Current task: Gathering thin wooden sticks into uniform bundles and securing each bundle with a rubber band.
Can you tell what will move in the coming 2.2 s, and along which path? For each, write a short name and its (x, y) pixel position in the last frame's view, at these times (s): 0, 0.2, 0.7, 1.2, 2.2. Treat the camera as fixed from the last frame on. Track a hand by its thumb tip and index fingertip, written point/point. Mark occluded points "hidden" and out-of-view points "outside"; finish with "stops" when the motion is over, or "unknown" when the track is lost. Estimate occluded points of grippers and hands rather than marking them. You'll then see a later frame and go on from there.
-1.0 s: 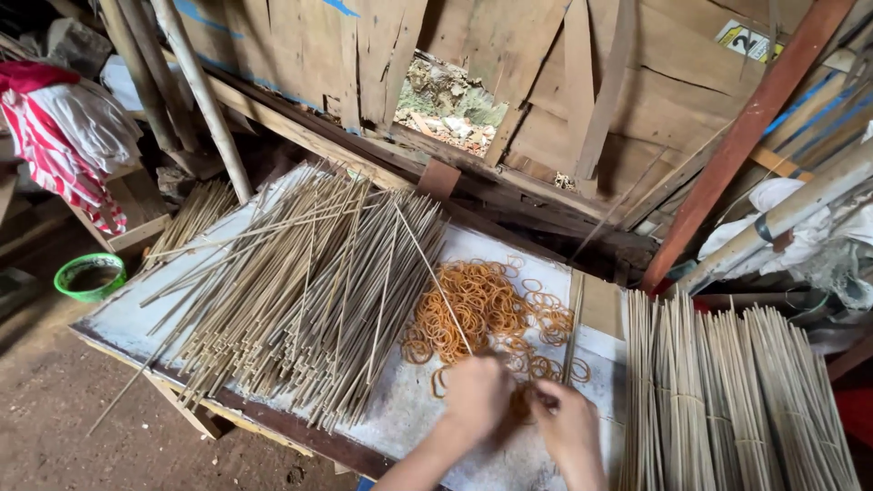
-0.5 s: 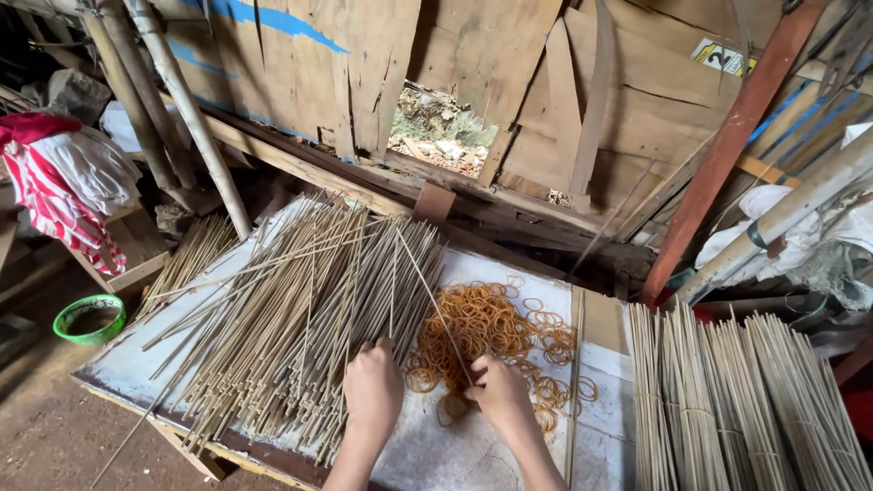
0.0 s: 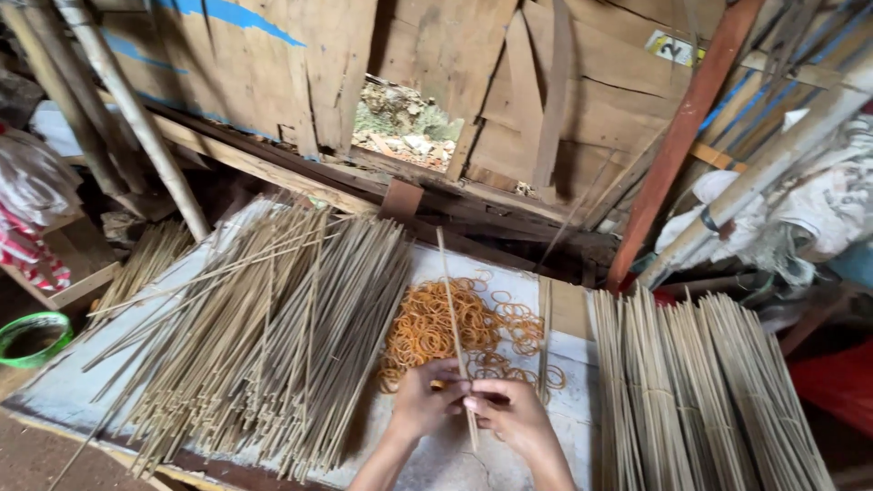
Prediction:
thin wooden sticks: (457, 340) (528, 356) (551, 375) (542, 377) (542, 377)
left hand: (468, 386)/(463, 363) (515, 407)/(523, 384) (539, 415)/(541, 398) (314, 330)/(317, 329) (443, 405)/(448, 374)
right hand: (465, 403)/(462, 388) (517, 421)/(523, 408) (532, 433)/(540, 422) (391, 396)/(384, 387) (446, 406)/(443, 373)

